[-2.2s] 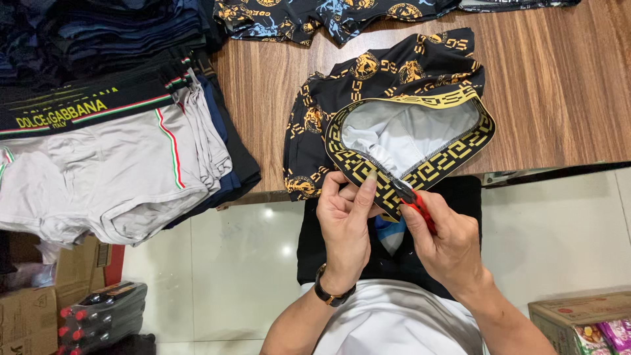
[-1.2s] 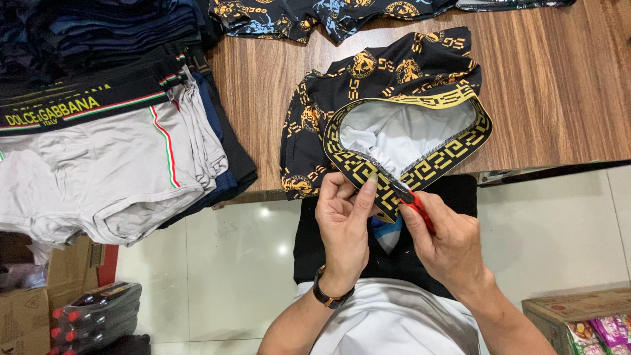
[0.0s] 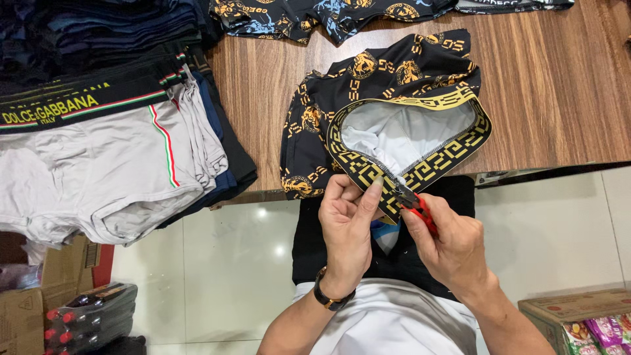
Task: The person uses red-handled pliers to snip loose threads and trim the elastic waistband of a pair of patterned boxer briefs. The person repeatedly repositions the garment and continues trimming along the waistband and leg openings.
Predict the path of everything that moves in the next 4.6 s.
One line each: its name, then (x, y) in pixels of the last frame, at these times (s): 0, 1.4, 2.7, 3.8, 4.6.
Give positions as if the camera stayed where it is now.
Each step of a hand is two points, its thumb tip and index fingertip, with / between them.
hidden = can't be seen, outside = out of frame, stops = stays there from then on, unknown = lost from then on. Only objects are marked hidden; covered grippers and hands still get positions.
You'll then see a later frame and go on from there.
red-handled thread snips: (418, 207) (421, 209) (428, 210) stops
left hand: (375, 185)/(365, 183) (369, 185)/(373, 179) (382, 193)/(381, 186) (386, 196)/(385, 190) (384, 193)/(385, 190)
right hand: (405, 211)/(412, 202) (416, 212)/(420, 201) (416, 212)/(421, 207) stops

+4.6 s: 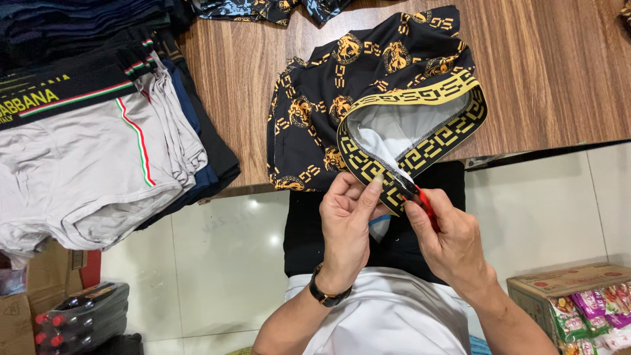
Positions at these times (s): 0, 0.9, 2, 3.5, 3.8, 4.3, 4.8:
black and gold patterned boxer briefs: (378, 106) (378, 106) (376, 108) (383, 106) (389, 117) (385, 115) (400, 140)
red-handled thread snips: (421, 200) (423, 203) (422, 204) (513, 216) (514, 100) (524, 78) (554, 103)
left hand: (374, 182)/(375, 180) (380, 187)/(378, 186) (380, 188)/(377, 180) (378, 192)/(368, 176) (368, 177)/(352, 154) (278, 99)/(264, 84) (243, 143)/(261, 132)
right hand: (408, 205)/(412, 199) (413, 204)/(419, 200) (412, 205)/(416, 202) (463, 182)/(480, 198) (495, 92)/(498, 90) (499, 91)/(484, 95) (522, 110)/(501, 137)

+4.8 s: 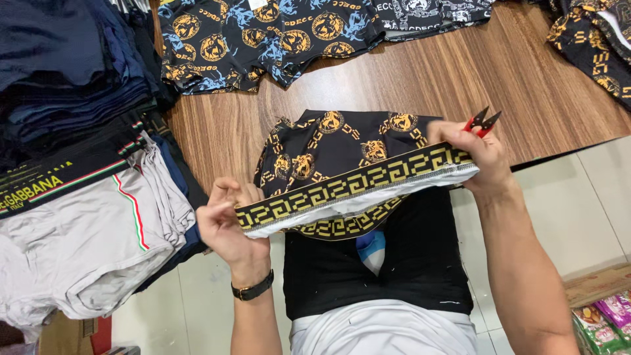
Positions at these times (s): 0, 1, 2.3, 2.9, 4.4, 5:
black and gold patterned boxer briefs: (355, 176) (340, 171) (297, 155) (310, 177) stops
red-handled thread snips: (480, 124) (429, 181) (396, 130) (409, 192) (405, 203) (404, 205)
left hand: (219, 199)/(234, 187) (361, 189)/(375, 188) (359, 56)/(350, 45) (347, 185)/(346, 177) (359, 201)/(361, 195) (364, 204)/(366, 194)
right hand: (455, 134)/(447, 158) (398, 184)/(391, 183) (355, 137)/(346, 139) (383, 195)/(376, 190) (392, 208)/(399, 199) (393, 208)/(400, 202)

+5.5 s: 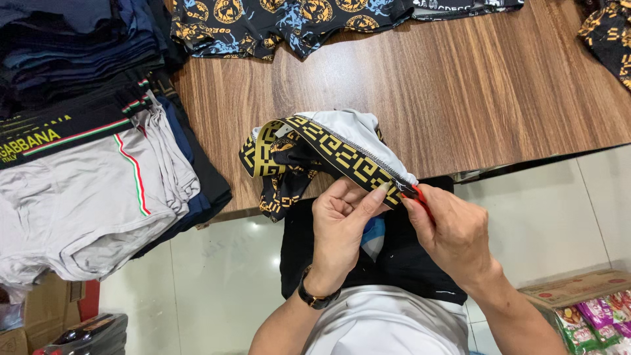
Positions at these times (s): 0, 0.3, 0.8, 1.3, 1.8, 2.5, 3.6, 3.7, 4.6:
black and gold patterned boxer briefs: (323, 159) (324, 157) (324, 158) (326, 158) (322, 158) (322, 158) (323, 164) (326, 164) (334, 168)
red-handled thread snips: (418, 195) (414, 200) (413, 236) (417, 212) (423, 205) (418, 200) (418, 217) (423, 217) (465, 190)
left hand: (379, 190)/(382, 178) (378, 190)/(380, 179) (375, 190)/(376, 178) (379, 196)/(379, 186) (375, 192)/(372, 180) (377, 196)/(373, 177) (367, 192)/(361, 183) (358, 187)/(353, 183) (313, 177)/(329, 176)
right hand: (408, 197)/(414, 191) (405, 205)/(413, 200) (389, 236)/(393, 224) (408, 194)/(408, 179) (407, 208)/(414, 197) (402, 200)/(413, 194) (395, 217)/(404, 205) (401, 219)/(407, 208) (443, 186)/(448, 187)

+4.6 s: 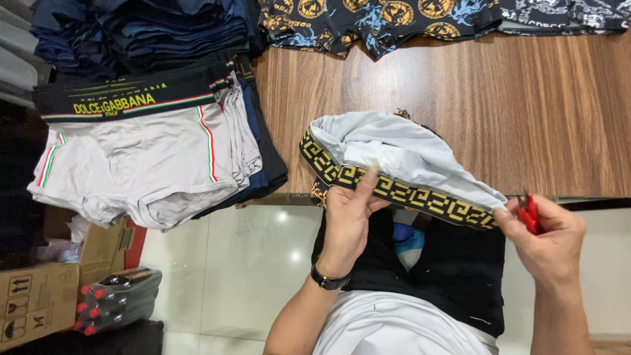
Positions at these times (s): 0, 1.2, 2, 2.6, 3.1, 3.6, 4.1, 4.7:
black and gold patterned boxer briefs: (389, 170) (392, 171) (396, 166) (399, 162) (400, 162) (410, 158) stops
red-handled thread snips: (528, 213) (543, 103) (543, 103) (554, 91) (473, 174) (447, 200) (444, 198) (448, 202)
left hand: (371, 173)/(386, 176) (375, 189)/(388, 194) (342, 162)/(352, 159) (392, 186)/(372, 142) (398, 177)/(383, 151) (401, 180)/(386, 152) (388, 170)/(384, 152) (385, 167)/(378, 145)

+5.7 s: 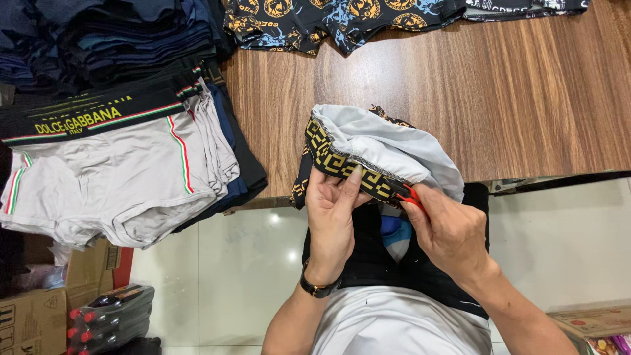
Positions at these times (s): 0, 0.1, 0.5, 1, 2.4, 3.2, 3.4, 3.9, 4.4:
red-handled thread snips: (411, 196) (411, 196) (417, 202) (404, 190) (399, 189) (405, 192) stops
left hand: (357, 172)/(348, 147) (356, 171)/(347, 147) (359, 175)/(351, 153) (338, 170)/(342, 167) (340, 172)/(343, 171) (346, 178)/(346, 177) stops
right hand: (405, 200)/(414, 190) (405, 200)/(414, 190) (403, 203)/(417, 191) (391, 194)/(404, 183) (393, 192)/(406, 181) (396, 195)/(407, 179) (396, 195)/(408, 181) stops

